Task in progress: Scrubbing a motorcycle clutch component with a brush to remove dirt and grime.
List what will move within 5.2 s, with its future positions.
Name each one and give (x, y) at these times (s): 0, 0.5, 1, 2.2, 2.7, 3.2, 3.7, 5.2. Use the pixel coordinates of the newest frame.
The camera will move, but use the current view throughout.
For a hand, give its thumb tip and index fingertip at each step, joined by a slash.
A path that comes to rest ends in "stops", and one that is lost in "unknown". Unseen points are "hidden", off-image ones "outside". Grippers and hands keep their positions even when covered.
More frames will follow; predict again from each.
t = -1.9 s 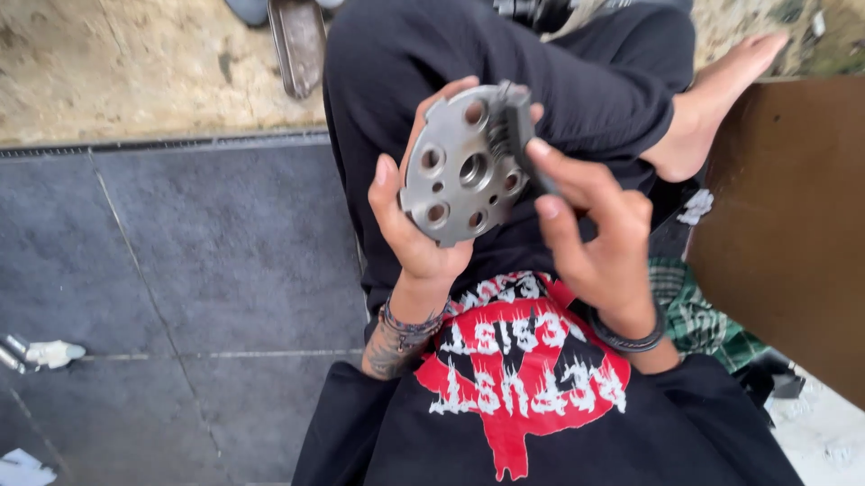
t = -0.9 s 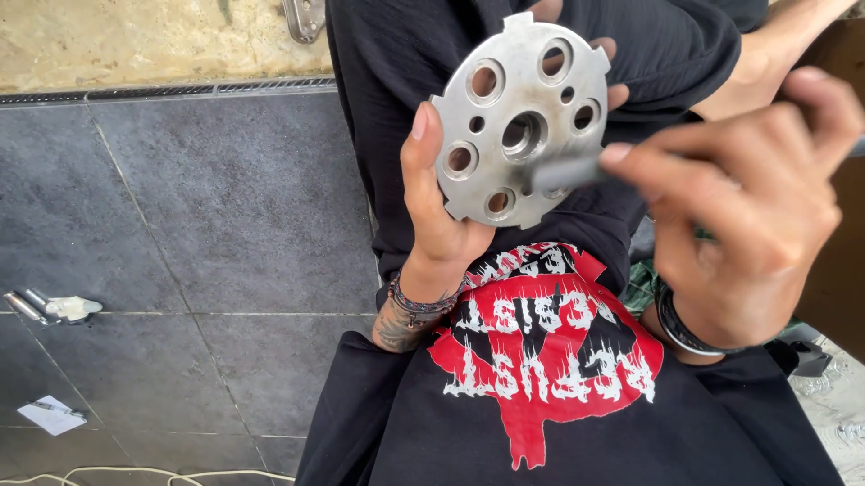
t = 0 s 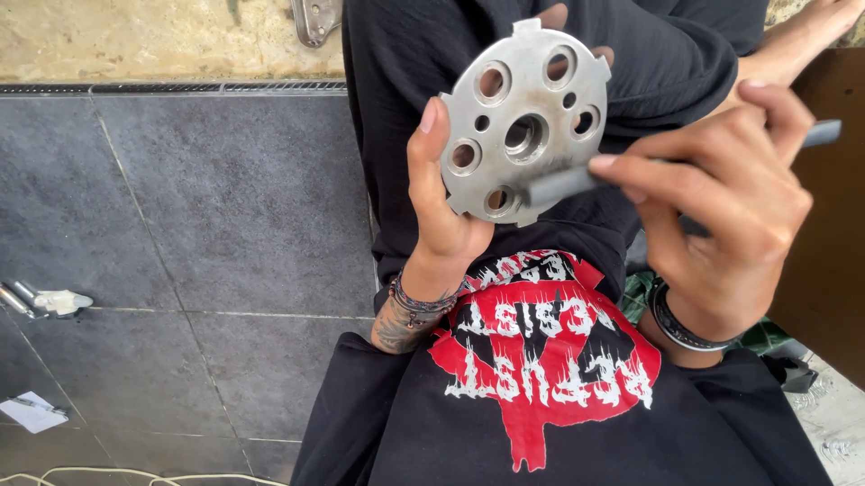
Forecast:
dark gray wire brush: (669, 162) (688, 147) (657, 175) (627, 194) (651, 177) (670, 141) (638, 173) (614, 217)
right hand: (615, 180)/(597, 162) (626, 163)/(605, 149) (613, 185)/(588, 171) (594, 202)/(561, 197) (597, 194)/(572, 183) (614, 158)/(595, 145) (601, 181)/(572, 167) (587, 211)/(564, 190)

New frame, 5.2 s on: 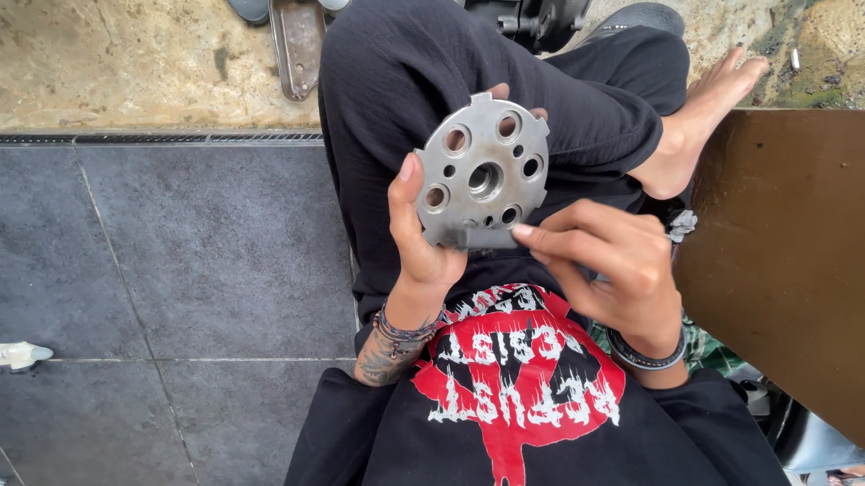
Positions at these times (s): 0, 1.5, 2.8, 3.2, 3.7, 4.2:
round metal clutch plate with holes: (482, 173) (475, 174) (481, 180) (485, 179) (509, 192) (517, 197)
dark gray wire brush: (574, 246) (564, 262) (554, 283) (553, 274) (594, 224) (562, 279)
left hand: (405, 169)/(458, 135) (412, 177)/(479, 93) (432, 197)/(488, 100) (440, 194)/(490, 104) (474, 210)/(527, 116) (459, 197)/(536, 123)
right hand: (551, 241)/(530, 222) (548, 260)/(538, 236) (546, 268)/(539, 219) (548, 257)/(544, 207) (577, 222)/(567, 185) (545, 259)/(520, 242)

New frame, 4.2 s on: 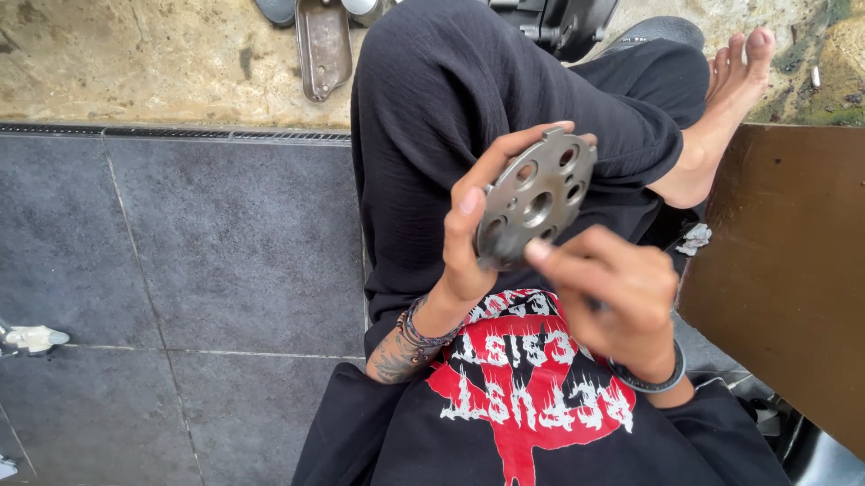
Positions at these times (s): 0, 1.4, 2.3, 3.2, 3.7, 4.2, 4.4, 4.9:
round metal clutch plate with holes: (535, 201) (508, 188) (513, 194) (513, 191) (513, 193) (515, 199) (517, 205) (476, 212)
dark gray wire brush: (574, 283) (560, 275) (573, 265) (582, 243) (559, 268) (592, 220) (598, 224) (615, 233)
left hand: (479, 199)/(556, 129) (446, 180)/(525, 109) (450, 183)/(528, 115) (456, 180)/(528, 115) (468, 194)/(535, 117) (476, 205)/(536, 120) (502, 213)/(538, 119) (414, 206)/(476, 119)
right hand: (557, 263)/(534, 246) (546, 243)/(512, 232) (558, 234)/(527, 223) (556, 220)/(530, 213) (541, 234)/(522, 217) (570, 201)/(570, 161) (577, 202)/(567, 166) (638, 234)/(614, 217)

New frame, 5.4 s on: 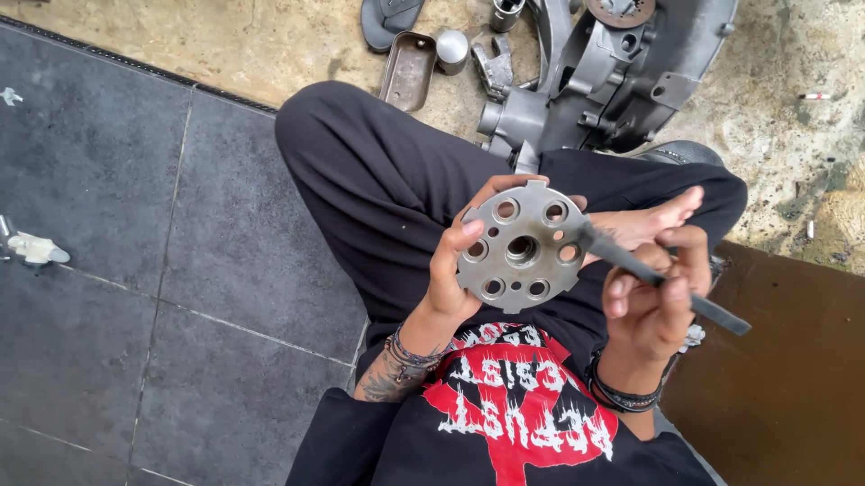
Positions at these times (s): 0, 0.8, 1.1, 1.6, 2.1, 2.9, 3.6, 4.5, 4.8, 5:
round metal clutch plate with holes: (522, 246) (482, 236) (469, 230) (505, 235) (498, 210) (491, 222) (520, 243) (529, 218) (522, 220) (513, 219)
dark gray wire brush: (655, 279) (601, 266) (608, 259) (608, 270) (608, 291) (591, 268) (676, 286) (644, 274) (637, 277) (643, 273)
left hand: (474, 227)/(541, 180) (440, 227)/(502, 173) (450, 232)/(497, 163) (474, 231)/(533, 170) (457, 214)/(486, 152) (455, 203)/(494, 186) (459, 223)/(501, 225) (473, 197)/(520, 188) (464, 195)/(511, 187) (456, 189)/(505, 182)
right hand: (682, 278)/(664, 247) (589, 249)/(577, 248) (594, 244)/(582, 243) (605, 257)/(592, 254) (598, 313)/(609, 276) (633, 339)/(578, 248) (677, 286)/(660, 276) (618, 267)/(608, 258) (610, 269)/(599, 262) (602, 265)/(591, 259)

